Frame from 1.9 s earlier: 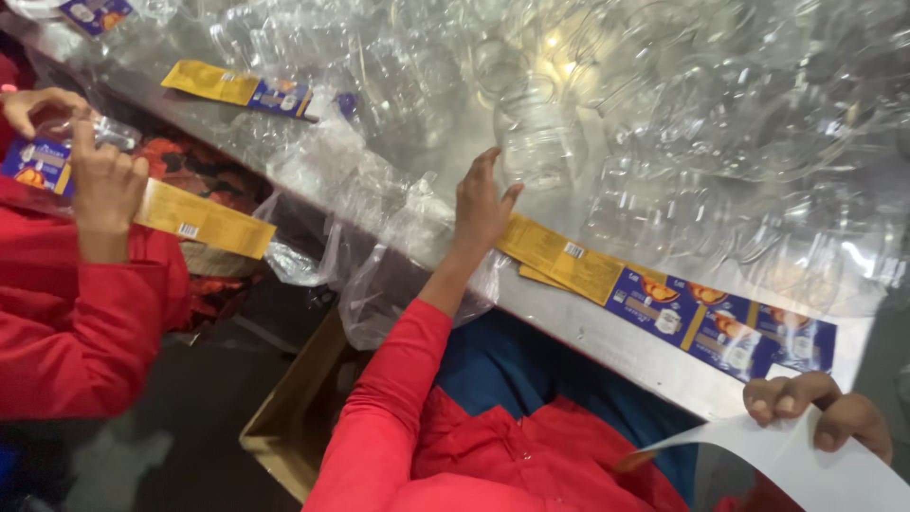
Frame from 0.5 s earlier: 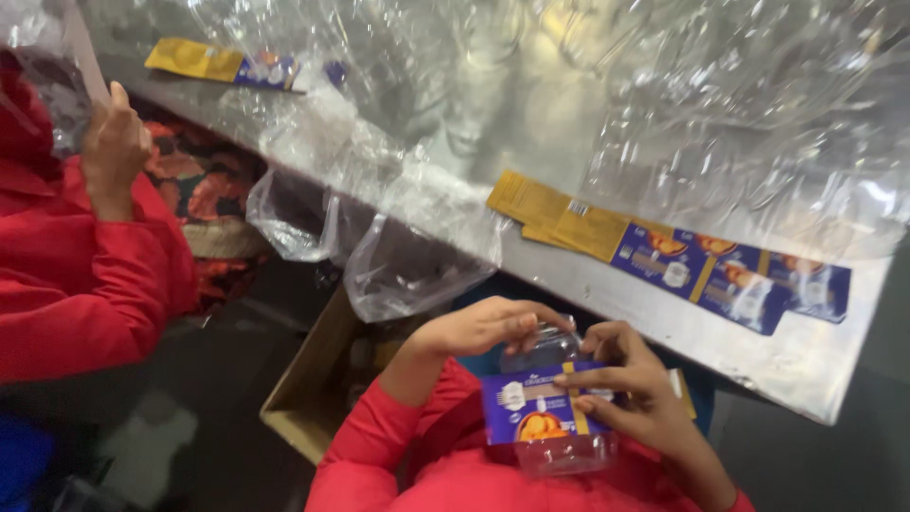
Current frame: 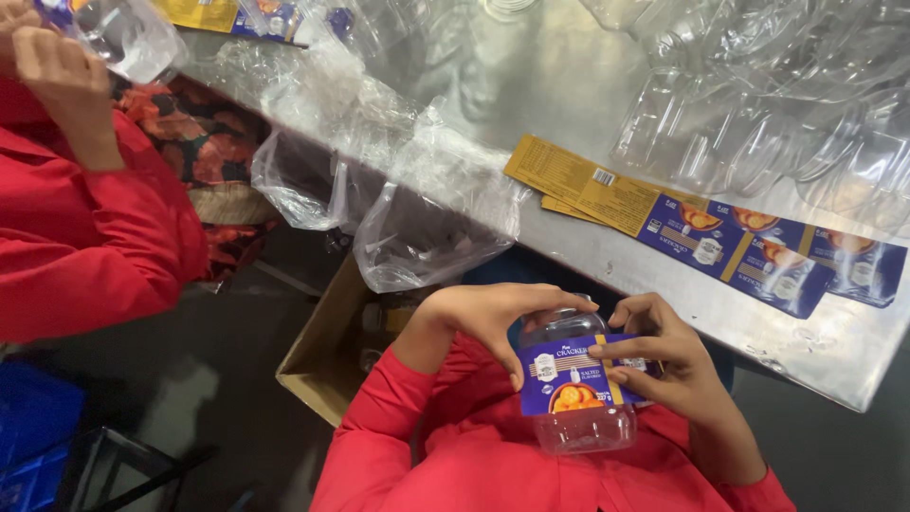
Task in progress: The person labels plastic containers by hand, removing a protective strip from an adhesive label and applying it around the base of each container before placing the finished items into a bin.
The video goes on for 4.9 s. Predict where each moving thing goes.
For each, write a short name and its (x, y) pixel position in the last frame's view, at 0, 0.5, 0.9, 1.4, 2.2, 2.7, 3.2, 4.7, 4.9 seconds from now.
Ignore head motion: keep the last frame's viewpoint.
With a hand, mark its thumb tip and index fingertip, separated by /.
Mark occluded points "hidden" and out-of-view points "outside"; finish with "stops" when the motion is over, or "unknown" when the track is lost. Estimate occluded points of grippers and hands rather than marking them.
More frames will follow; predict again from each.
clear plastic jar: (574, 384) (596, 259) (610, 206) (628, 275) (422, 330) (388, 363) hidden hidden hidden
purple and yellow label: (576, 374) (582, 245) (610, 210) (628, 271) (417, 326) (385, 360) hidden hidden hidden
purple and yellow label: (654, 213) (654, 213) (654, 213) (654, 213) (650, 190) (675, 200) (562, 292) (611, 324) (690, 280)
left hand: (515, 390)/(593, 303) (538, 284)/(531, 202) (584, 252)/(547, 187) (603, 263)/(589, 215) (394, 261)/(392, 275) (391, 301)/(376, 302) (564, 287)/(557, 236) (610, 352)/(618, 314) (537, 276)/(550, 262)
right hand: (613, 378)/(602, 351) (651, 314)/(672, 276) (601, 325)/(619, 318) (634, 279)/(659, 268) (611, 215)/(611, 202) (655, 237)/(655, 225) (603, 337)/(605, 339) (669, 331)/(688, 310) outside

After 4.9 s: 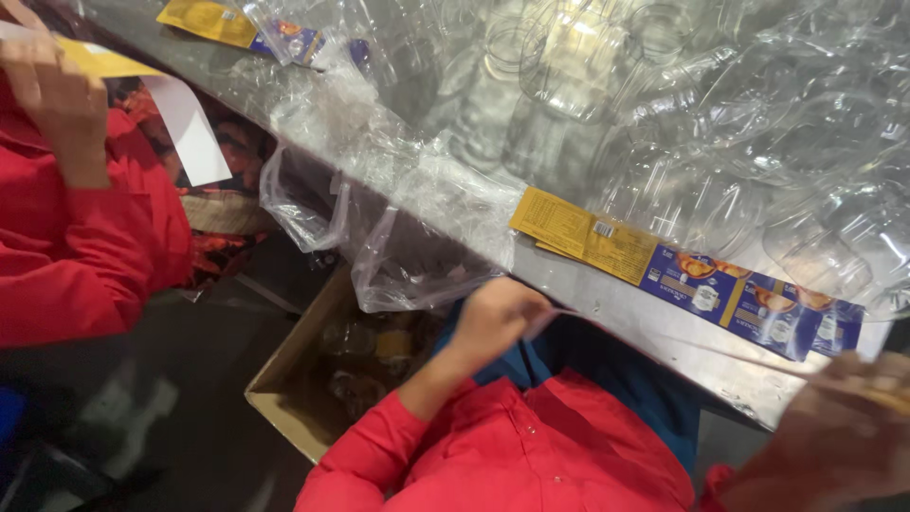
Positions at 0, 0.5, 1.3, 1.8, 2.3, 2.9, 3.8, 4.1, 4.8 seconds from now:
clear plastic jar: (680, 196) (680, 196) (680, 196) (680, 196) (680, 215) (624, 274) (595, 418) (596, 416) (630, 283)
purple and yellow label: (697, 346) (637, 409) (642, 390) (621, 348) (732, 404) (732, 374) (590, 424) (592, 414) (583, 255)
small white backing strip: hidden (570, 338) (434, 272) hidden hidden hidden hidden hidden hidden
left hand: (527, 315)/(541, 303) (575, 349)/(580, 326) (432, 260)/(436, 254) (594, 328)/(611, 291) (581, 217)/(630, 205) (617, 311)/(635, 286) (567, 360)/(607, 349) (531, 408)/(604, 344) (540, 283)/(536, 229)
right hand: (899, 394)/(880, 391) (586, 380)/(587, 350) (638, 358)/(631, 337) (621, 362)/(632, 325) (721, 403)/(736, 366) (760, 374)/(768, 368) (626, 439)/(621, 410) (622, 417)/(616, 392) (627, 367)/(643, 342)

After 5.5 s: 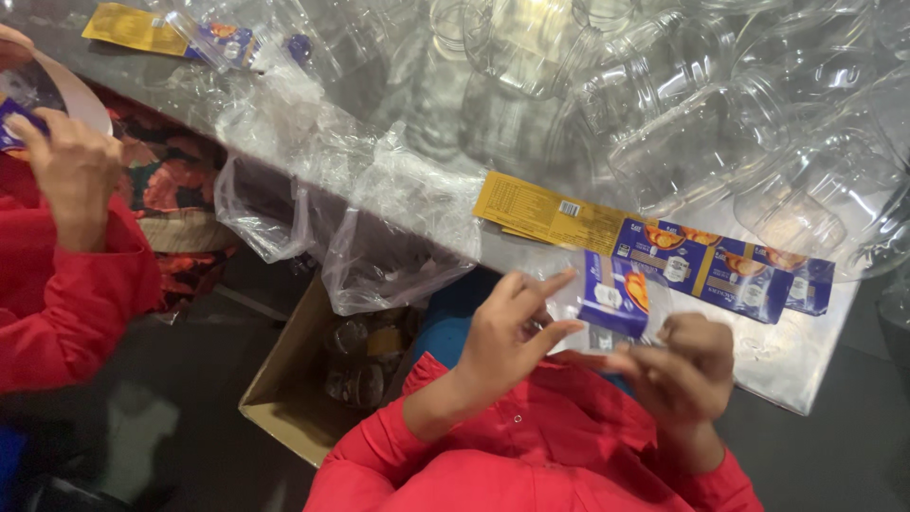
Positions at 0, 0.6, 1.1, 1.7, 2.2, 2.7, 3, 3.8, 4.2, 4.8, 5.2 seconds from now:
clear plastic jar: (597, 302) (600, 315) (340, 346) hidden hidden hidden hidden hidden hidden hidden hidden
purple and yellow label: (623, 239) (623, 239) (626, 232) (602, 320) (614, 317) (593, 328) (599, 329) (682, 344) (640, 323) (607, 341) (592, 348)
small white backing strip: hidden hidden hidden hidden hidden hidden hidden hidden hidden (548, 293) (401, 252)
left hand: (574, 327)/(571, 274) (556, 314)/(567, 268) (415, 311)/(387, 279) (543, 306)/(545, 279) (533, 272)/(541, 270) (556, 292)/(571, 294) (563, 309)/(568, 292) (546, 297)/(553, 281) (557, 316)/(559, 291) (542, 284)/(549, 286) (395, 246)/(405, 243)
right hand: (599, 359)/(630, 345) (626, 314)/(635, 269) (589, 244)/(584, 234) (580, 344)/(578, 317) (605, 328)/(599, 307) (593, 332)/(588, 314) (603, 321)/(596, 309) (847, 373)/(852, 358) (673, 321)/(743, 287) (602, 327)/(594, 317) (611, 335)/(603, 318)

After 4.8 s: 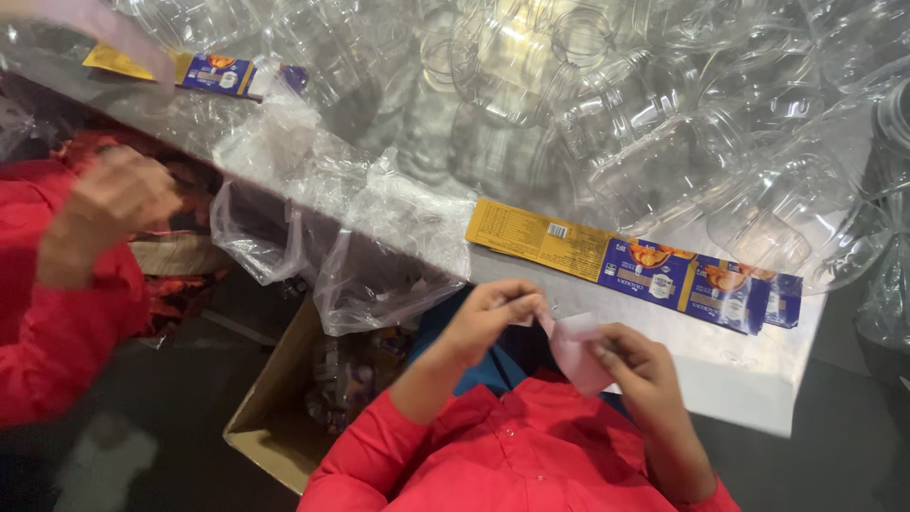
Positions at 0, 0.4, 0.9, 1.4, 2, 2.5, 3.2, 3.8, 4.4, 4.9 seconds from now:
clear plastic jar: (660, 168) (660, 168) (660, 168) (684, 184) (616, 266) (608, 274) (600, 294) (589, 311) (623, 250) (618, 305)
purple and yellow label: (604, 363) (593, 371) (592, 339) (721, 331) (672, 351) (630, 324) (620, 302) (591, 287) (630, 252) (623, 304)
small white backing strip: (543, 316) (399, 273) hidden hidden hidden hidden hidden hidden hidden hidden
left hand: (537, 306)/(544, 308) (393, 267)/(402, 264) (573, 314)/(577, 269) (611, 225)/(649, 188) (588, 352)/(595, 283) (577, 267)/(563, 223) (577, 255)/(560, 214) (546, 260)/(562, 225) (597, 289)/(563, 253) (600, 303)/(569, 252)
right hand: (595, 350)/(588, 340) (604, 358)/(596, 341) (601, 347)/(603, 316) (737, 356)/(742, 335) (708, 348)/(712, 320) (671, 327)/(674, 306) (655, 314)/(656, 308) (607, 373)/(629, 310) (617, 329)/(653, 316) (619, 338)/(643, 334)

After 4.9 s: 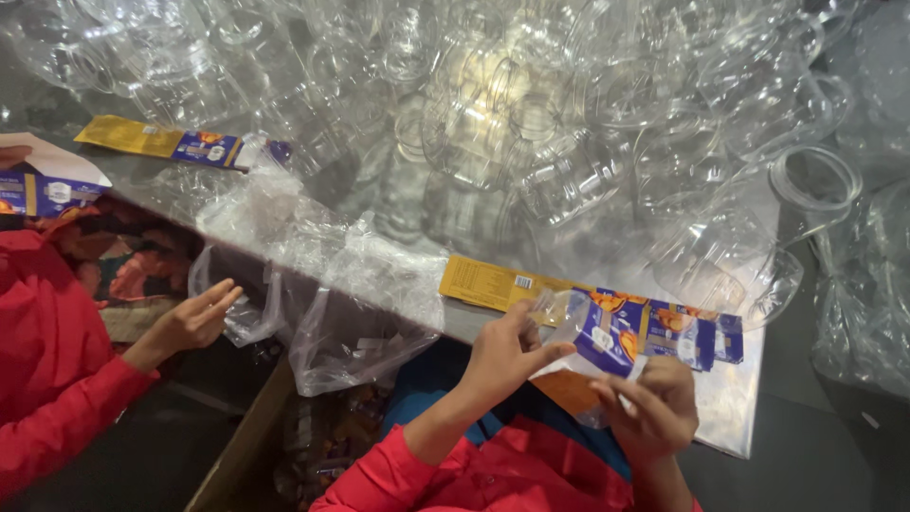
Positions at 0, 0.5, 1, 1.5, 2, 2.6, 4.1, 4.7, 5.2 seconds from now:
clear plastic jar: (586, 348) (578, 349) (357, 421) hidden hidden hidden hidden hidden hidden
purple and yellow label: (590, 348) (584, 356) (365, 426) hidden hidden hidden hidden hidden hidden
purple and yellow label: (590, 306) (589, 305) (589, 305) (583, 301) (564, 370) (590, 372) (679, 363) (614, 404) (566, 395)
small white backing strip: hidden hidden hidden hidden hidden (482, 326) hidden hidden (496, 347)
left hand: (570, 348)/(540, 301) (567, 339)/(541, 299) (373, 386)/(340, 369) (440, 334)/(420, 300) (505, 361)/(511, 330) (482, 312)/(493, 314) (517, 360)/(512, 354) (538, 367)/(540, 360) (507, 342)/(517, 346)
right hand: (589, 380)/(610, 375) (615, 339)/(633, 310) (543, 322)/(548, 299) (545, 316)/(549, 297) (541, 389)/(541, 362) (572, 369)/(566, 361) (838, 411)/(882, 421) (547, 396)/(550, 383) (563, 378)/(557, 369)

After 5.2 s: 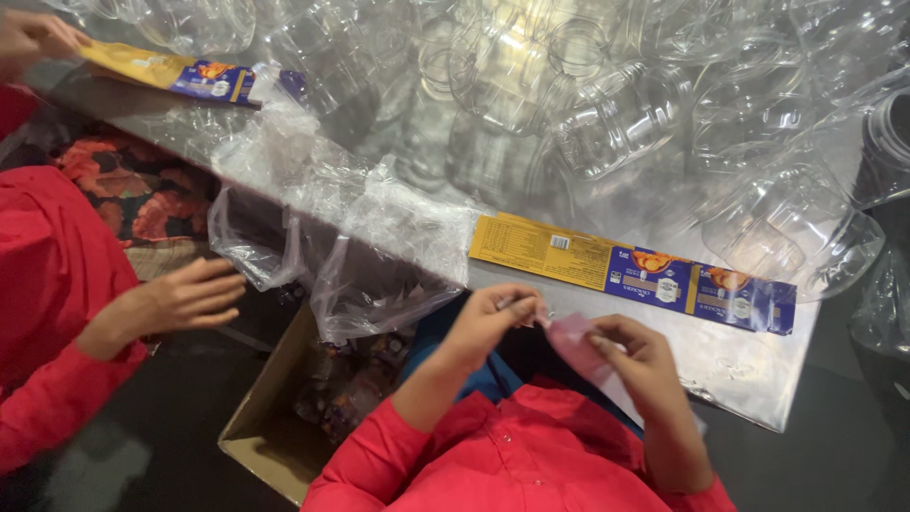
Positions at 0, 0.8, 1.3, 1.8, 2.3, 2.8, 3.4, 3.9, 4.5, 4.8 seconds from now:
clear plastic jar: (791, 235) (791, 235) (791, 235) (791, 235) (820, 218) (680, 351) (618, 411) (637, 411) (614, 265) (616, 268)
purple and yellow label: (597, 363) (585, 370) (614, 377) (614, 384) (752, 390) (788, 468) (580, 432) (583, 417) (556, 231) (575, 256)
small white backing strip: (523, 306) (491, 263) hidden hidden hidden hidden hidden hidden hidden hidden
left hand: (535, 302)/(545, 306) (500, 311)/(514, 292) (385, 271)/(375, 263) (595, 359)/(610, 327) (725, 272)/(690, 174) (550, 302)/(574, 247) (539, 419)/(608, 354) (527, 423)/(599, 351) (539, 313)/(569, 248) (528, 317)/(562, 268)
right hand: (592, 341)/(587, 331) (584, 343)/(578, 322) (623, 348)/(616, 334) (616, 355)/(602, 339) (773, 391)/(778, 366) (832, 439)/(847, 429) (613, 435)/(601, 417) (624, 423)/(610, 400) (594, 391)/(603, 364) (621, 379)/(628, 368)

